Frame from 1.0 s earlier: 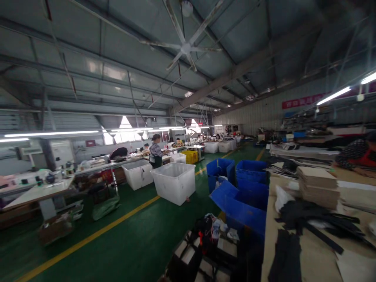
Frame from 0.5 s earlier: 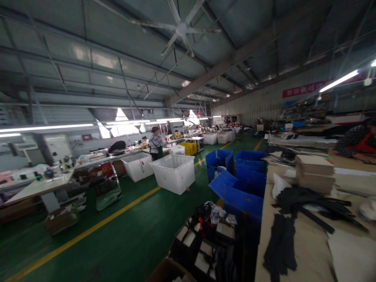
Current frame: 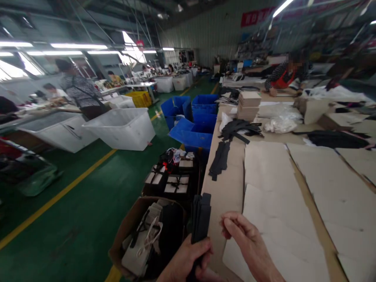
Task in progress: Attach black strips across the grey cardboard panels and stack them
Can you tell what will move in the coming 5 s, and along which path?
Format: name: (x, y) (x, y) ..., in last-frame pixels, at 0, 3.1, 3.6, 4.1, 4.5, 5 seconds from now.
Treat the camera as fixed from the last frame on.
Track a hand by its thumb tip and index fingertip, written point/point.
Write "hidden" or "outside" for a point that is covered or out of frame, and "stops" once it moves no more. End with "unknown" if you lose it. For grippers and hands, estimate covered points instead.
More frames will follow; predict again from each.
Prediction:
bundle of black strips: (200, 231) (217, 242) (230, 250) (216, 244) (215, 237) (215, 235)
grey cardboard panel: (276, 265) (264, 268) (260, 262) stops
black strip: hidden (231, 237) (247, 249) outside (256, 268) (255, 261)
left hand: (211, 239)/(210, 253) (234, 251)/(220, 251) (247, 255)/(242, 269) (224, 267)/(218, 270) (227, 247)/(223, 242) (226, 241)/(221, 238)
right hand: (227, 221)/(222, 227) outside (280, 272)/(274, 257) outside outside outside

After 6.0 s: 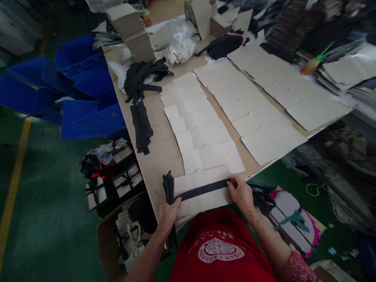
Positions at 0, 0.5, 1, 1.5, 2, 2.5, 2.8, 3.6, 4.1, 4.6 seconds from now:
bundle of black strips: (170, 204) (170, 204) (170, 203) (173, 200) (174, 197) (180, 196) (180, 194) (179, 193) (170, 207) (154, 227)
grey cardboard panel: (201, 191) (201, 191) (201, 191) (201, 191) (201, 191) (201, 191) (201, 191) (201, 191) (201, 206) (188, 207)
black strip: (202, 190) (204, 190) (204, 190) (205, 189) (204, 190) (204, 189) (204, 189) (203, 189) (201, 201) (188, 204)
left hand: (179, 198)/(177, 197) (179, 200)/(178, 199) (178, 200)/(177, 198) (178, 197)/(176, 195) (178, 196)/(173, 192) (183, 195)/(180, 194) (184, 194)/(179, 192) (183, 195)/(180, 193) (172, 210)/(170, 206) (158, 210)/(172, 215)
right hand: (230, 182)/(230, 179) (229, 183)/(229, 181) (229, 184)/(230, 181) (229, 184)/(230, 181) (229, 184)/(228, 182) (228, 184)/(225, 183) (224, 184)/(226, 183) (226, 185)/(227, 183) (225, 201)/(226, 199) (199, 200)/(200, 207)

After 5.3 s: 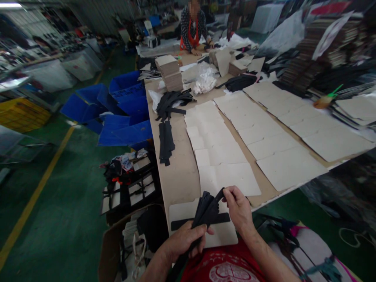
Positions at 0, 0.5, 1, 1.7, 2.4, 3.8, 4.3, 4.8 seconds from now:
bundle of black strips: (196, 229) (172, 216) (196, 213) (199, 184) (199, 184) (221, 198) (207, 182) (204, 179)
black strip: (210, 208) (223, 188) (228, 203) (227, 179) (226, 179) (241, 181) (228, 178) (227, 177)
left hand: (206, 225)/(212, 233) (184, 210)/(182, 212) (208, 226)/(207, 223) (206, 182)/(205, 180) (206, 182)/(205, 181) (217, 204)/(224, 197) (207, 183)/(208, 183) (205, 180)/(205, 179)
right hand: (225, 190)/(224, 195) (246, 181)/(248, 183) (253, 189)/(254, 192) (249, 174)/(252, 176) stops

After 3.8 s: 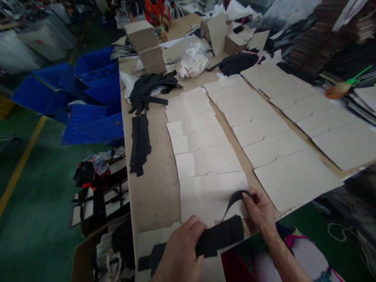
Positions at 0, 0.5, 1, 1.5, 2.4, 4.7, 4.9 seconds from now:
bundle of black strips: (203, 243) (186, 207) (185, 199) (194, 221) (185, 194) (184, 195) (189, 193)
black strip: (233, 199) (216, 198) (216, 196) (226, 197) (217, 196) (213, 196) (216, 195)
left hand: (195, 255)/(207, 241) (187, 208)/(188, 208) (186, 201)/(186, 199) (185, 228)/(192, 222) (186, 200)/(186, 195) (183, 199)/(179, 198) (188, 198)/(189, 196)
right hand: (244, 194)/(248, 197) (244, 191)/(246, 195) (243, 191)/(245, 194) (242, 192)/(248, 191) (243, 193)/(248, 191) (230, 186)/(233, 185) (246, 192)/(243, 192)

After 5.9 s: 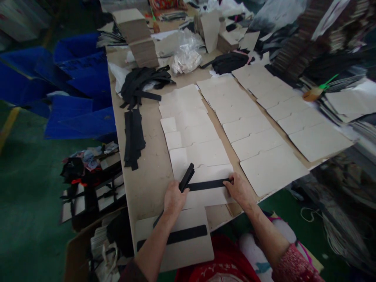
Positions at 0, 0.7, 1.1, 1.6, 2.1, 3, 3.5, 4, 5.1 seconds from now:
bundle of black strips: (183, 184) (170, 194) (167, 194) (125, 247) (128, 256) (125, 262) (185, 222) (162, 209) (168, 167)
grey cardboard panel: (206, 186) (204, 189) (209, 184) (179, 245) (176, 252) (170, 219) stops
black strip: (206, 185) (203, 186) (208, 180) (180, 237) (175, 247) (172, 219) stops
black strip: hidden hidden hidden hidden hidden hidden hidden (195, 196) (198, 158)
left hand: (187, 189)/(181, 186) (176, 196)/(172, 192) (177, 194)/(174, 192) (131, 252)/(131, 248) (133, 259)/(130, 252) (125, 247)/(150, 243) (187, 204)/(202, 211) (176, 218)/(177, 212) (177, 165)/(175, 166)
right hand: (226, 181)/(229, 181) (230, 184)/(234, 184) (236, 187)/(236, 184) (212, 238)/(213, 239) (201, 250)/(205, 243) (175, 227)/(175, 212) (202, 200)/(193, 187) (216, 180)/(221, 186) (221, 152)/(221, 151)

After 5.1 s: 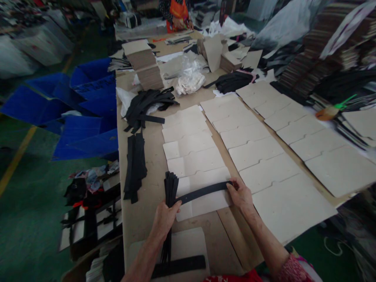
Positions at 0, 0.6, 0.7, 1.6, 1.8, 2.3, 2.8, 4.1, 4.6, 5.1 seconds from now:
bundle of black strips: (170, 204) (171, 202) (171, 202) (175, 203) (176, 200) (177, 199) (178, 197) (181, 198) (167, 211) (112, 270)
grey cardboard panel: (201, 193) (201, 193) (201, 193) (201, 193) (201, 193) (201, 193) (201, 193) (201, 193) (204, 201) (168, 272)
black strip: (203, 191) (203, 190) (203, 190) (205, 192) (206, 192) (206, 192) (206, 192) (206, 192) (204, 199) (167, 265)
left hand: (180, 201)/(178, 201) (180, 198)/(178, 198) (180, 198)/(178, 198) (180, 205)/(181, 202) (180, 203)/(180, 199) (180, 201)/(179, 198) (180, 202)/(178, 198) (182, 200)/(179, 199) (177, 207)/(174, 204) outside/(119, 277)
right hand: (229, 184)/(229, 181) (228, 183)/(228, 180) (228, 183)/(228, 180) (227, 185)/(229, 181) (227, 184)/(229, 181) (227, 184)/(229, 181) (227, 184)/(229, 181) (225, 185)/(227, 183) (228, 191)/(233, 193) (202, 254)/(202, 250)

